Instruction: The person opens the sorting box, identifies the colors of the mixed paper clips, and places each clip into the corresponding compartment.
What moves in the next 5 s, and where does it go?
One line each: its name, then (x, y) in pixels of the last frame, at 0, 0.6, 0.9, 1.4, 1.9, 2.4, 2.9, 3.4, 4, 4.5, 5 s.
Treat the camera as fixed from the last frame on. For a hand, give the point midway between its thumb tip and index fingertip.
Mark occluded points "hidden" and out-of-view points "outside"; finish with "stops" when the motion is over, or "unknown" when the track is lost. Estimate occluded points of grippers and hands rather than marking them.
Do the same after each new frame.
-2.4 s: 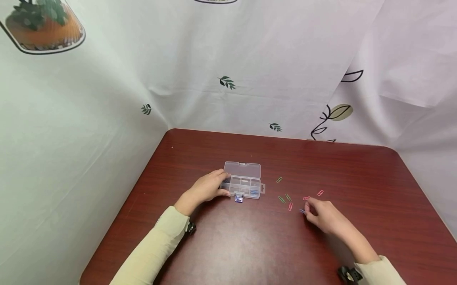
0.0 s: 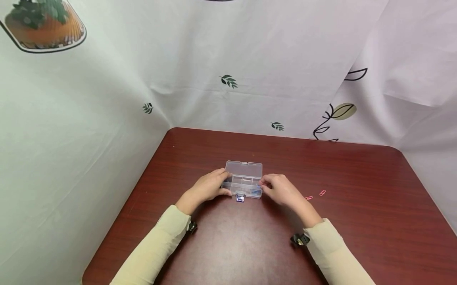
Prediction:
red paper clip: (322, 192) (322, 192) (322, 192) (322, 192) (322, 192) (322, 192) (322, 192) (322, 193) (322, 189) (315, 188) (302, 188)
right hand: (260, 188) (258, 187) (266, 185) (285, 185) (304, 187) (317, 191) (324, 195) (323, 195) (324, 192) (317, 192) (304, 193)

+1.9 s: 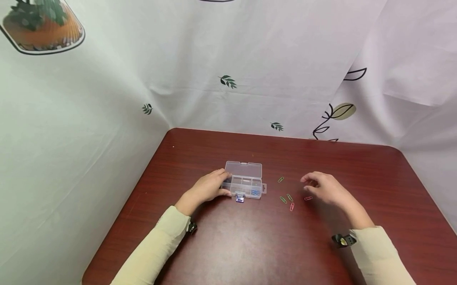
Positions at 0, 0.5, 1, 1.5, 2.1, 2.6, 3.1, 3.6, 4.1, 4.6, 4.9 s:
red paper clip: (322, 193) (322, 193) (322, 193) (321, 193) (322, 189) (315, 189) (302, 189) (288, 188) (276, 187) (268, 185) (262, 185)
right hand: (303, 187) (317, 191) (324, 195) (323, 195) (324, 192) (317, 192) (303, 193) (289, 190) (277, 189) (268, 188) (261, 188)

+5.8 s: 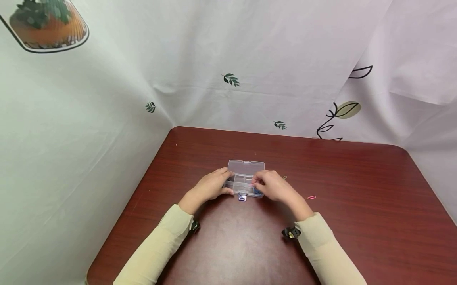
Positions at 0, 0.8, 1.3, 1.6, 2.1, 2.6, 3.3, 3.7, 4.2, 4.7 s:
red paper clip: (312, 197) (312, 197) (312, 197) (312, 197) (312, 197) (312, 197) (312, 197) (312, 199) (311, 197) (303, 193)
right hand: (250, 187) (247, 185) (260, 183) (273, 183) (293, 187) (306, 196) (312, 201) (313, 201) (313, 200) (303, 195)

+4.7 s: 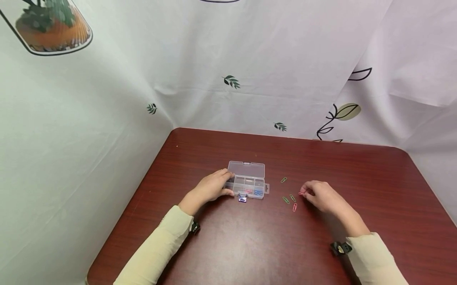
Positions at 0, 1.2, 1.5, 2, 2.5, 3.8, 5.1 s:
red paper clip: (302, 194) (273, 186) (265, 185) (256, 186) (250, 186) (249, 191) hidden
right hand: (302, 196) (271, 188) (264, 188) (254, 188) (248, 186) (267, 186) (293, 203)

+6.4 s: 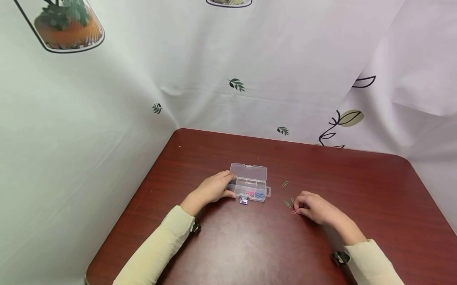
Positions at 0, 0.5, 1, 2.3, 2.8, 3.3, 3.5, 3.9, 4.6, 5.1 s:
red paper clip: (294, 212) (295, 211) (286, 202) (260, 189) (254, 190) (251, 193) hidden hidden hidden hidden
right hand: (297, 213) (298, 212) (287, 204) (260, 191) (253, 190) (249, 188) (251, 187) (265, 184) (283, 178) (285, 181)

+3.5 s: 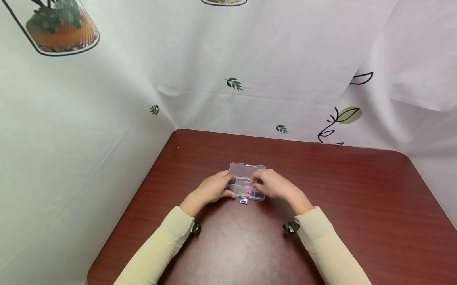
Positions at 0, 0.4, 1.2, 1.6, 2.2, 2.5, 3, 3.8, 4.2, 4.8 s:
green paper clip: (284, 182) (284, 182) (284, 182) (284, 182) (284, 183) (283, 182) (283, 178) (268, 178) (260, 179) (246, 184)
right hand: (250, 186) (264, 183) (282, 177) (284, 180) (284, 182) (285, 182) (284, 178) (268, 179) (258, 181) (244, 185)

